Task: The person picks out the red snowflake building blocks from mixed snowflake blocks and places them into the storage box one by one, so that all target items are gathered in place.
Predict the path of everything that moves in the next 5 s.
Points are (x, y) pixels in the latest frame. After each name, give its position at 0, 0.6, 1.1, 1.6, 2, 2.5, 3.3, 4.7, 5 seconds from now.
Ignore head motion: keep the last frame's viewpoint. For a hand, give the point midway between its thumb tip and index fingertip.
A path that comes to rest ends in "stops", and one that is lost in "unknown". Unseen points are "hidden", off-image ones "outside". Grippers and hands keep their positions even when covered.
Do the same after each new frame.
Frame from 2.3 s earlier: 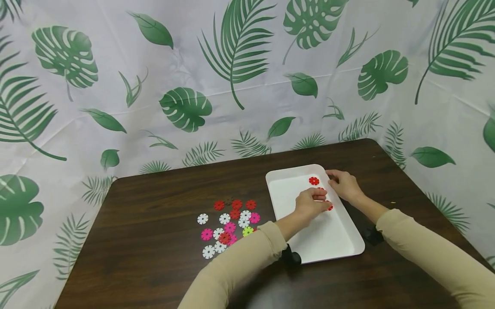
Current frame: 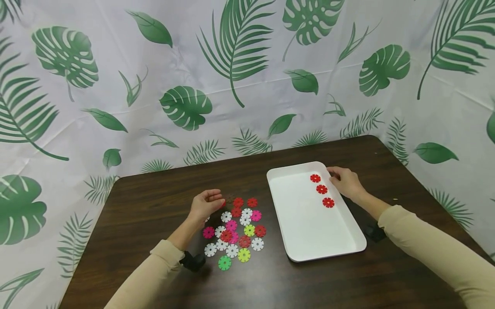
red snowflake block: (223, 204) (223, 204) (223, 204) (221, 203) (221, 203) (220, 203) (222, 202) (227, 197) (237, 195)
left hand: (225, 197) (221, 200) (222, 202) (222, 202) (223, 203) (223, 203) (224, 203) (230, 196) (240, 193)

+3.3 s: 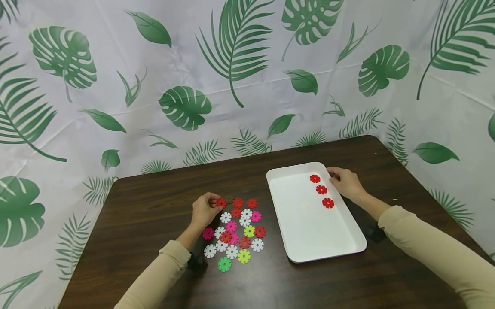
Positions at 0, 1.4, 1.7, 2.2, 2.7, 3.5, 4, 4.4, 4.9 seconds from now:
red snowflake block: (221, 203) (226, 198) (236, 195) (265, 192) (299, 200) (327, 210) (332, 213) (335, 215) (336, 216)
left hand: (224, 203) (229, 197) (239, 193) (267, 191) (302, 200) (328, 210) (334, 212) stops

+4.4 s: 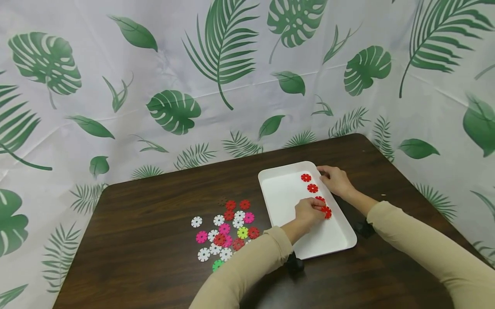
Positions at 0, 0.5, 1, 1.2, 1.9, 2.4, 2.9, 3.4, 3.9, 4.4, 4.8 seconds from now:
left hand: (327, 213) (327, 212) (327, 212) (328, 212) (322, 210) (315, 208) (294, 205) (269, 208) (244, 210) (227, 222) (222, 229)

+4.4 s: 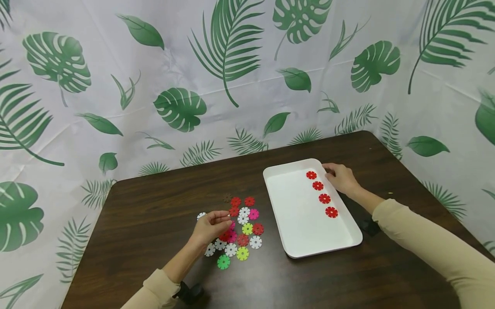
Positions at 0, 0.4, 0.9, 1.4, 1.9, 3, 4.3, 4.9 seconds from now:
red snowflake block: (225, 235) (225, 235) (225, 235) (224, 234) (224, 235) (224, 235) (226, 234) (237, 223)
left hand: (232, 218) (227, 225) (226, 232) (227, 233) (227, 234) (227, 234) (230, 233) (241, 220)

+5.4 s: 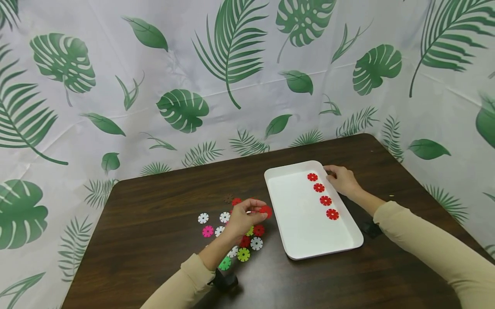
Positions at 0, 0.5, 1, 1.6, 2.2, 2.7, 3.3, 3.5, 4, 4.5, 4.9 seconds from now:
red snowflake block: (265, 212) (296, 211) (318, 218) (333, 225) (338, 227) (340, 228) stops
left hand: (268, 210) (299, 210) (321, 216) (335, 224) (340, 226) (343, 227) stops

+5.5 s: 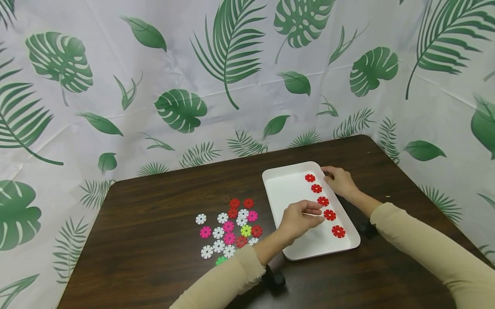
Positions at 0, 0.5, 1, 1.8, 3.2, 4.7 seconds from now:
left hand: (326, 214) (297, 200) (270, 196) (239, 197) stops

